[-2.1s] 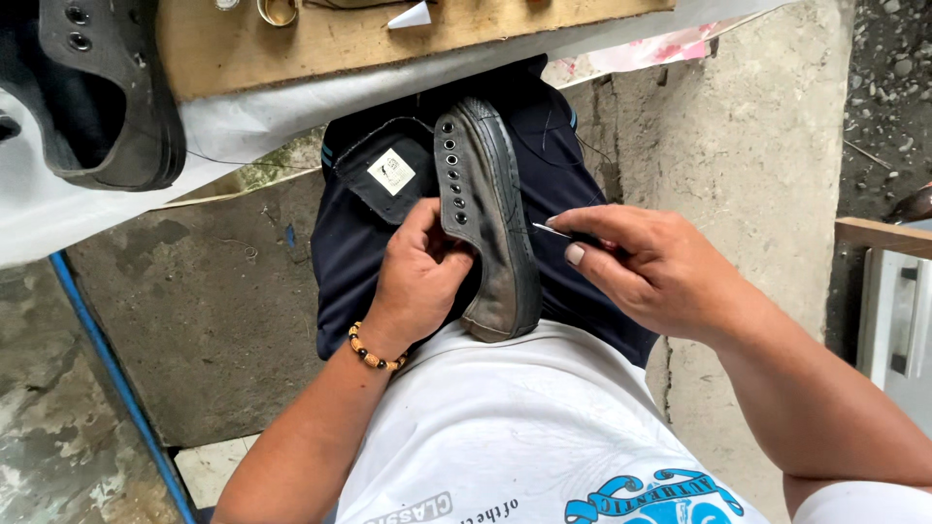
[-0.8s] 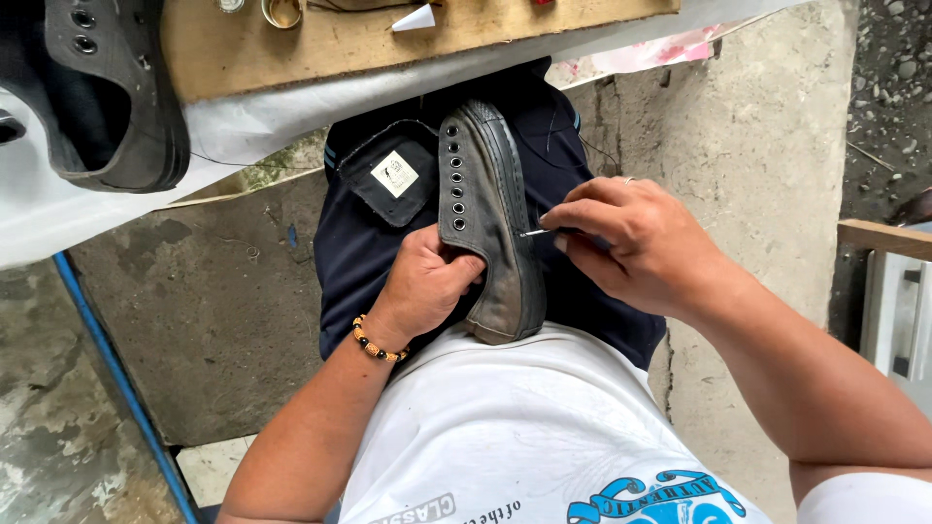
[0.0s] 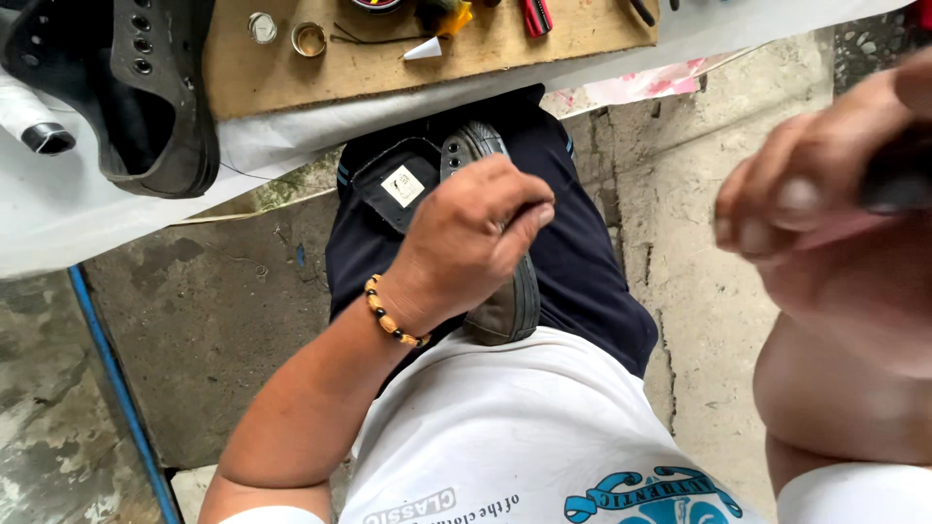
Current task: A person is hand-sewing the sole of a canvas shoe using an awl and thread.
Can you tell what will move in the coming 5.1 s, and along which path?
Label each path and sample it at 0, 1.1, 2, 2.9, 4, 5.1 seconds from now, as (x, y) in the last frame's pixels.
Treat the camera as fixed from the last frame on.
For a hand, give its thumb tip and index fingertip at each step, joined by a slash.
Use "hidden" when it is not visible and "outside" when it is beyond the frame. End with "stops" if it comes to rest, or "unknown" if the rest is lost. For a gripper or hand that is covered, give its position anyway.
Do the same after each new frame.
gray canvas shoe: (502, 291) (502, 291) (502, 291) (487, 222) stops
black-handled awl: (891, 178) (647, 171) (571, 240) (530, 244) (536, 243) (527, 246)
black sewing thread: (641, 157) (563, 173) hidden hidden hidden hidden
left hand: (548, 209)/(544, 209) (529, 199)/(539, 153) (438, 302)/(411, 330) (458, 260)/(431, 254) (421, 243)/(416, 242) (443, 255)/(416, 274)
right hand: (824, 190)/(759, 143) (616, 162)/(617, 164) (555, 249)/(546, 250) (494, 256)/(534, 244) stops

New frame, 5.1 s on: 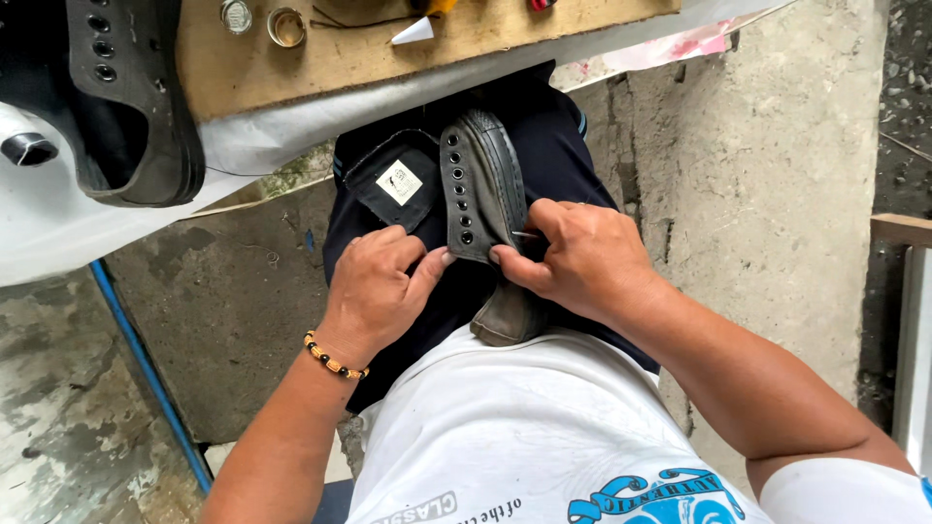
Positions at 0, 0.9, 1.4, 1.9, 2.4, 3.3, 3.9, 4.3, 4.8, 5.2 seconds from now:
gray canvas shoe: (491, 223) (495, 226) (489, 227) (483, 228) (441, 259) (421, 262) (422, 262) (421, 262) (421, 266) (469, 239)
black-handled awl: (536, 240) (573, 212) (596, 223) (533, 173) (547, 207) (534, 225) (537, 226) (520, 266) (539, 212) (576, 226)
left hand: (446, 251)/(419, 270) (508, 248)/(488, 231) (498, 248)/(498, 230) (488, 248)/(490, 223) (420, 299)/(439, 271) (411, 286)/(432, 259) (411, 286)/(432, 259) (414, 288)/(433, 262) (419, 294)/(435, 272) (482, 248)/(493, 227)
right hand: (500, 253)/(541, 240) (546, 213)/(536, 175) (572, 229)/(554, 188) (541, 187)/(487, 150) (534, 213)/(510, 152) (526, 236)/(490, 165) (525, 240)/(488, 166) (510, 275)/(465, 204) (521, 232)/(482, 166) (565, 236)/(539, 198)

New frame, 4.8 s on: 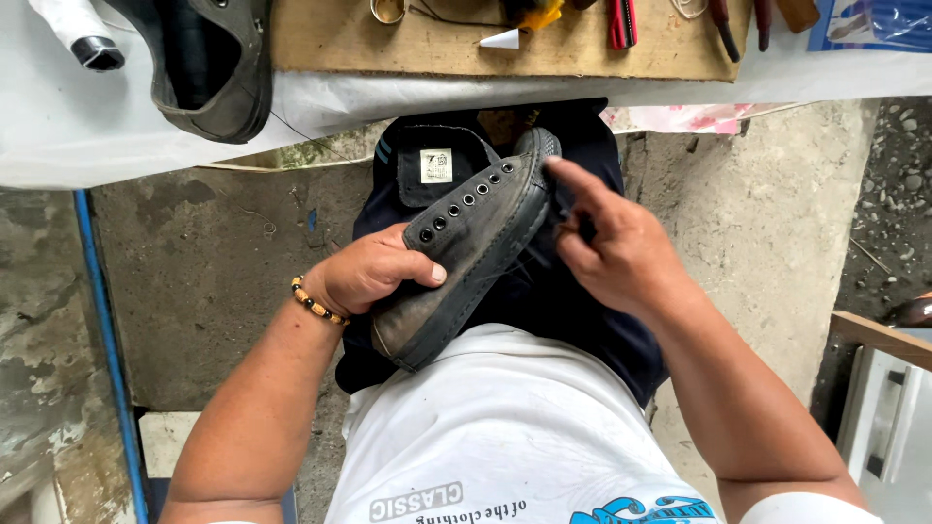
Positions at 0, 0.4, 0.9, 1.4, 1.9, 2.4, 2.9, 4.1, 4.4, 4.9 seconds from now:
gray canvas shoe: (469, 247) (517, 232) (531, 233) (529, 231) (535, 232) (535, 231) (532, 228) (542, 222) (547, 234) (542, 236)
black-handled awl: (581, 224) (614, 243) (592, 284) (588, 281) (600, 274) (595, 267) (575, 258) (588, 253) (593, 260) (581, 258)
left hand: (449, 278)/(468, 261) (517, 247)/(531, 231) (538, 270)/(543, 241) (538, 269)/(537, 239) (531, 273)/(545, 251) (528, 269)/(542, 253) (524, 266)/(537, 253) (478, 233)/(472, 226) (450, 257)/(449, 251) (522, 259)/(539, 252)
right hand: (558, 240)/(538, 170) (603, 250)/(584, 211) (584, 286)/(565, 257) (582, 285)/(564, 259) (592, 271)/(566, 252) (591, 266)/(560, 251) (581, 261)/(557, 253) (578, 263)/(581, 251) (582, 267)/(582, 253) (575, 267)/(575, 258)

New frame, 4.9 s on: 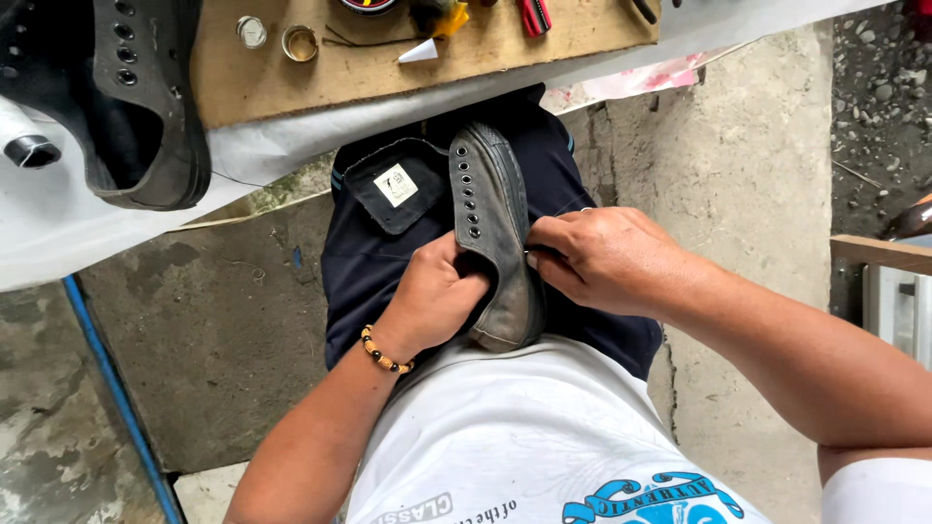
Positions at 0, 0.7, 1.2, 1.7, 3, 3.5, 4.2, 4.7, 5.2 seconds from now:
gray canvas shoe: (499, 237) (495, 236) (491, 235) (491, 236) (499, 318) (499, 303) (486, 242) stops
black-handled awl: (542, 250) (567, 248) (544, 255) (556, 246) (566, 248) (768, 190) (551, 250) (540, 253) (536, 256)
black sewing thread: hidden (544, 221) (561, 208) (532, 236) hidden (668, 196) (599, 197) (553, 197) (552, 194)
left hand: (486, 263)/(501, 253) (482, 276)/(497, 267) (407, 254)/(426, 232) (428, 257)/(425, 233) (589, 183)/(602, 157) (564, 240)/(554, 237) (455, 275)/(456, 262) (417, 321)/(402, 345) (442, 265)/(413, 262)
right hand: (537, 261)/(537, 252) (571, 242)/(559, 242) (512, 278)/(531, 256) (549, 247)/(538, 235) (533, 253)/(529, 238) (755, 218)/(727, 180) (518, 266)/(527, 227) (503, 271)/(541, 254) (497, 272)/(539, 262)

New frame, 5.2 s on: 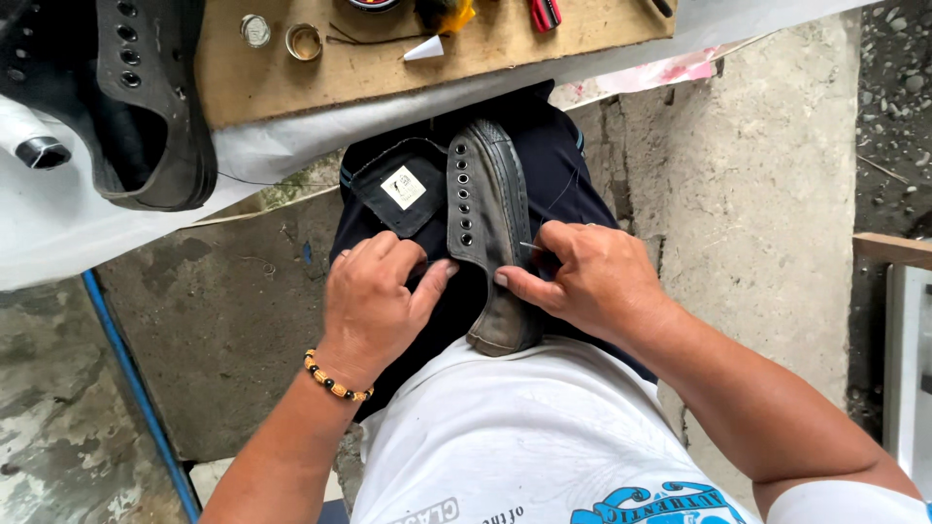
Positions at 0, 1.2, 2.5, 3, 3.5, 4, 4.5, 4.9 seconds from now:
gray canvas shoe: (494, 236) (505, 235) (500, 237) (505, 235) (507, 237) (502, 235) (502, 236) (518, 234)
black-handled awl: (543, 256) (667, 292) (565, 271) (566, 267) (544, 266) (536, 266) (541, 261) (566, 252)
black sewing thread: (561, 194) (586, 183) hidden hidden hidden hidden hidden hidden
left hand: (447, 266)/(418, 262) (525, 291)/(519, 251) (505, 290)/(521, 277) (508, 270)/(516, 262) (508, 272)/(504, 275) (503, 272)/(495, 276) (507, 272)/(498, 275) (507, 254)/(492, 247)
right hand: (504, 272)/(546, 263) (652, 303)/(626, 248) (561, 274)/(539, 256) (570, 267)/(540, 253) (560, 265)/(549, 265) (551, 277)/(558, 262) (545, 273)/(550, 253) (563, 263)/(561, 259)

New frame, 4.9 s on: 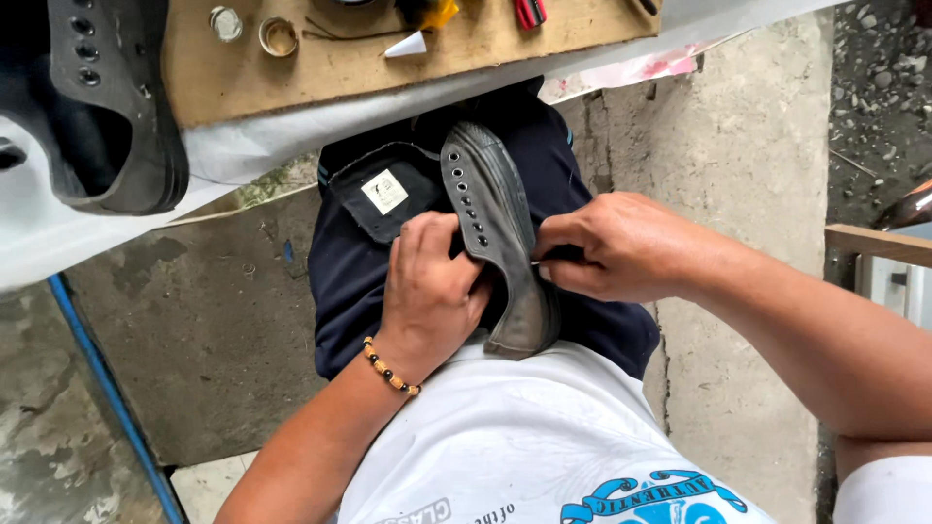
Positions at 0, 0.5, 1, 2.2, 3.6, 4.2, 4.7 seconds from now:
gray canvas shoe: (505, 240) (505, 248) (504, 244) (487, 244) (494, 245) stops
black-handled awl: (553, 258) (554, 259) (553, 256) (551, 272) (580, 266) (707, 255) (680, 258)
black sewing thread: hidden hidden hidden hidden (533, 266) (606, 241) (602, 142)
left hand: (494, 260)/(479, 254) (487, 317)/(499, 305) (500, 282)/(516, 267) (310, 231)/(295, 261) (446, 278)/(447, 270) (472, 255)/(468, 240) (576, 219)/(570, 222)
right hand: (551, 270)/(548, 265) (553, 262)/(547, 261) (547, 264)/(547, 257) (515, 299)/(541, 278) (569, 270)/(562, 254) (721, 256)/(677, 237) (652, 260)/(619, 234)

